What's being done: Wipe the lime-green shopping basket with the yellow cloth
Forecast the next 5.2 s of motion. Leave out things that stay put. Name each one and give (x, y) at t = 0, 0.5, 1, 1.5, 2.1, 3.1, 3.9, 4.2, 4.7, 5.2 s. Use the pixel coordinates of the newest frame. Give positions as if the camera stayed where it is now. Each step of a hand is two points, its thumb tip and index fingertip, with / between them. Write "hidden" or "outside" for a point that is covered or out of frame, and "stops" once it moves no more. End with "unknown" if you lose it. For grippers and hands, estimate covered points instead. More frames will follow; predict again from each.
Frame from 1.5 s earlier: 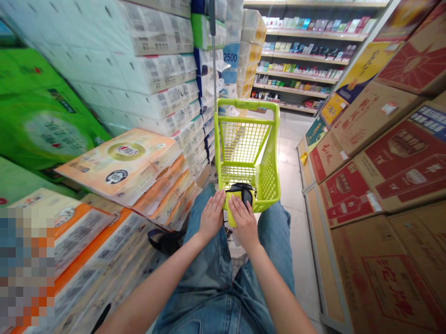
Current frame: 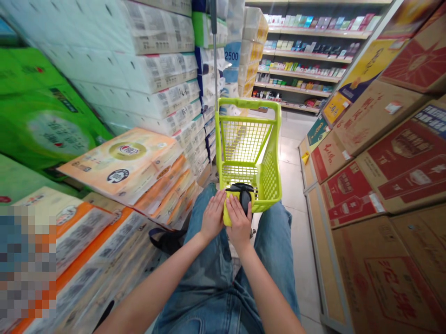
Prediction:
yellow cloth with dark grey backing: (237, 199) (276, 199) (248, 201) (254, 199) (276, 198) (253, 200) (250, 200) (242, 201) (264, 202) (262, 202)
right hand: (231, 216)/(225, 199) (269, 216)/(268, 198) (247, 218)/(239, 200) (248, 216)/(243, 197) (274, 215)/(267, 197) (246, 217)/(240, 198) (244, 217)/(239, 199) (242, 220)/(232, 204) (255, 218)/(252, 199) (261, 220)/(252, 203)

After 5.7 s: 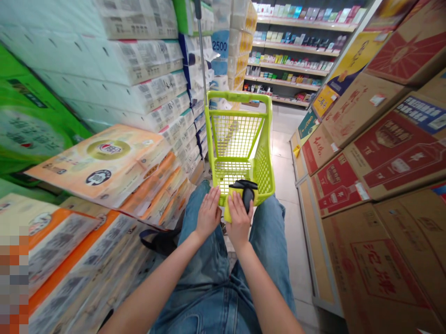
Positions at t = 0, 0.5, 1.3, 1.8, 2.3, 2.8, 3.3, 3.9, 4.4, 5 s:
yellow cloth with dark grey backing: (240, 196) (270, 195) (266, 193) (231, 196) (269, 194) (239, 196) (260, 195) (252, 196) (239, 195) (270, 193)
right hand: (232, 213)/(229, 196) (268, 210)/(261, 196) (265, 210)/(255, 194) (225, 210)/(217, 193) (263, 212)/(256, 192) (240, 213)/(228, 196) (255, 211)/(248, 193) (253, 213)/(243, 196) (235, 210)/(227, 195) (268, 208)/(262, 193)

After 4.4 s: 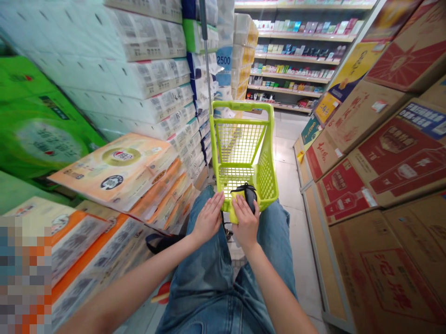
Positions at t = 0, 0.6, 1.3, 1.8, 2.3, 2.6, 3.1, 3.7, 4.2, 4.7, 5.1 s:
yellow cloth with dark grey backing: (242, 199) (273, 198) (264, 200) (235, 199) (272, 199) (236, 200) (274, 197) (241, 201) (261, 200) (253, 201) (263, 200)
right hand: (238, 215)/(231, 199) (272, 213)/(265, 198) (263, 217)/(255, 202) (230, 214)/(223, 199) (270, 214)/(262, 198) (233, 215)/(225, 199) (274, 213)/(266, 200) (242, 217)/(232, 203) (256, 214)/(250, 200) (254, 215)/(245, 203) (259, 215)/(252, 202)

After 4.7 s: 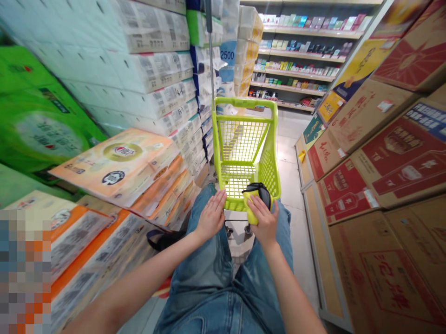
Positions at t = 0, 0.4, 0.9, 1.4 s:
yellow cloth with dark grey backing: (256, 199) (266, 199) (252, 199) (252, 199)
right hand: (256, 214)/(248, 201) (261, 214)/(254, 200) (256, 217)/(245, 201) (245, 214)/(239, 197)

